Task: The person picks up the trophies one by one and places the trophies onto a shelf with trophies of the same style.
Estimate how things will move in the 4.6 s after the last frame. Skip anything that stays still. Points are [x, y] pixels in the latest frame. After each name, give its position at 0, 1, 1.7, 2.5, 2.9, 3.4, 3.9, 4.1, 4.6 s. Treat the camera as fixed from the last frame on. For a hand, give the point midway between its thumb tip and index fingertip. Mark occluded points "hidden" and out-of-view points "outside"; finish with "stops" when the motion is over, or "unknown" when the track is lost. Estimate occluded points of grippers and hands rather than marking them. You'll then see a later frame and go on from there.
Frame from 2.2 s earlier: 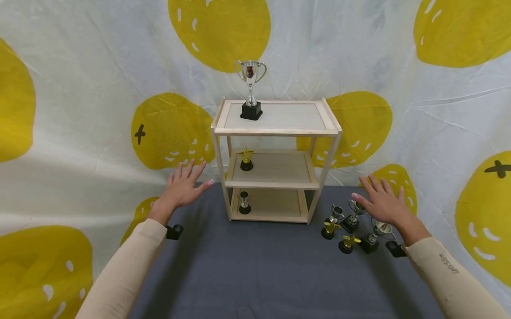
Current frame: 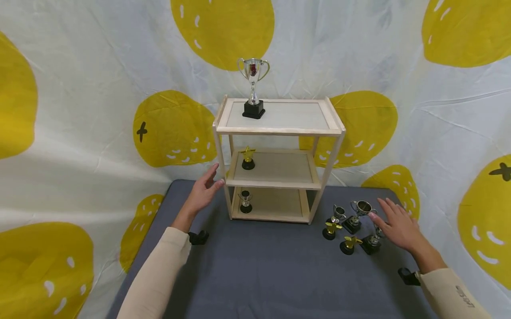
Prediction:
right hand: [380, 206] [386, 214] [387, 220] [385, 228] [386, 227] [386, 228] [389, 227] [389, 226] [393, 226]

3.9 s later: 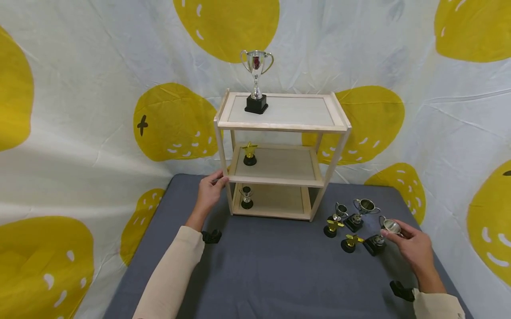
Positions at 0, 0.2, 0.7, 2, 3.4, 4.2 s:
large silver cup trophy with black base: [382, 236] [383, 235] [386, 234] [389, 229] [388, 225] [388, 225]
right hand: [392, 227] [393, 226] [397, 226] [398, 221] stops

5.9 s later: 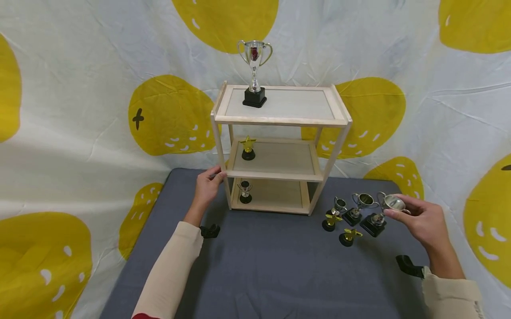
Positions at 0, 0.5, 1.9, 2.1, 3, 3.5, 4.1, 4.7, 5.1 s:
large silver cup trophy with black base: [383, 214] [380, 213] [363, 207] [362, 207] [355, 205] [350, 204] [343, 203] [338, 203] [334, 203]
right hand: [394, 206] [389, 205] [374, 200] [373, 199] [363, 197] [358, 197] [351, 196] [346, 195] [342, 195]

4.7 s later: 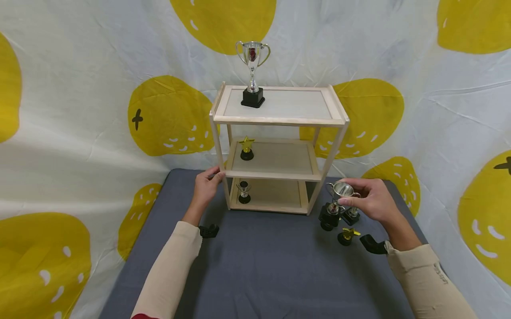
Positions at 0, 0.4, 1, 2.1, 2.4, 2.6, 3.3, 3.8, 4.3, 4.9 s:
large silver cup trophy with black base: [336, 202] [332, 202] [328, 202] [318, 201] [315, 201] [313, 201] [307, 200] [304, 201] [299, 201] [295, 200]
right hand: [344, 194] [340, 194] [333, 193] [324, 194] [322, 195] [319, 194] [313, 194] [309, 194] [305, 194] [300, 194]

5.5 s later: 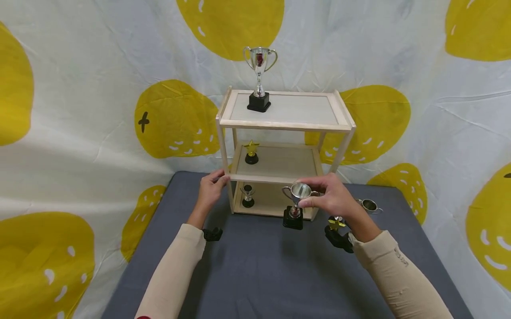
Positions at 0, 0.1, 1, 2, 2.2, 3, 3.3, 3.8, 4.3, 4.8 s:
large silver cup trophy with black base: [297, 204] [297, 203] [291, 203] [286, 196] [285, 194] [283, 188] [282, 187] [281, 183] [283, 178] [286, 172]
right hand: [301, 197] [300, 198] [294, 196] [290, 188] [289, 186] [285, 180] [284, 178] [284, 174] [287, 169] [290, 161]

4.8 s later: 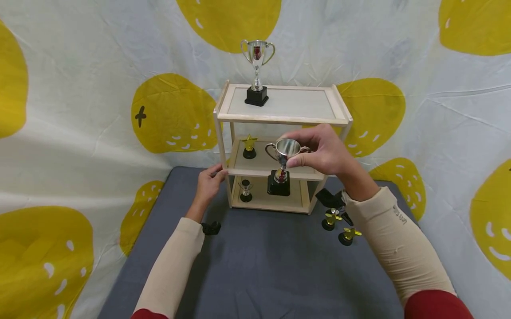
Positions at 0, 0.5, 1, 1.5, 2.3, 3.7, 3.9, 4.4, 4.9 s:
large silver cup trophy with black base: [283, 166] [284, 161] [283, 156] [283, 152] [286, 139] [288, 122] [289, 119] [290, 108] [292, 99]
right hand: [287, 155] [287, 152] [286, 147] [287, 140] [289, 126] [291, 103] [291, 98] [293, 86] [295, 77]

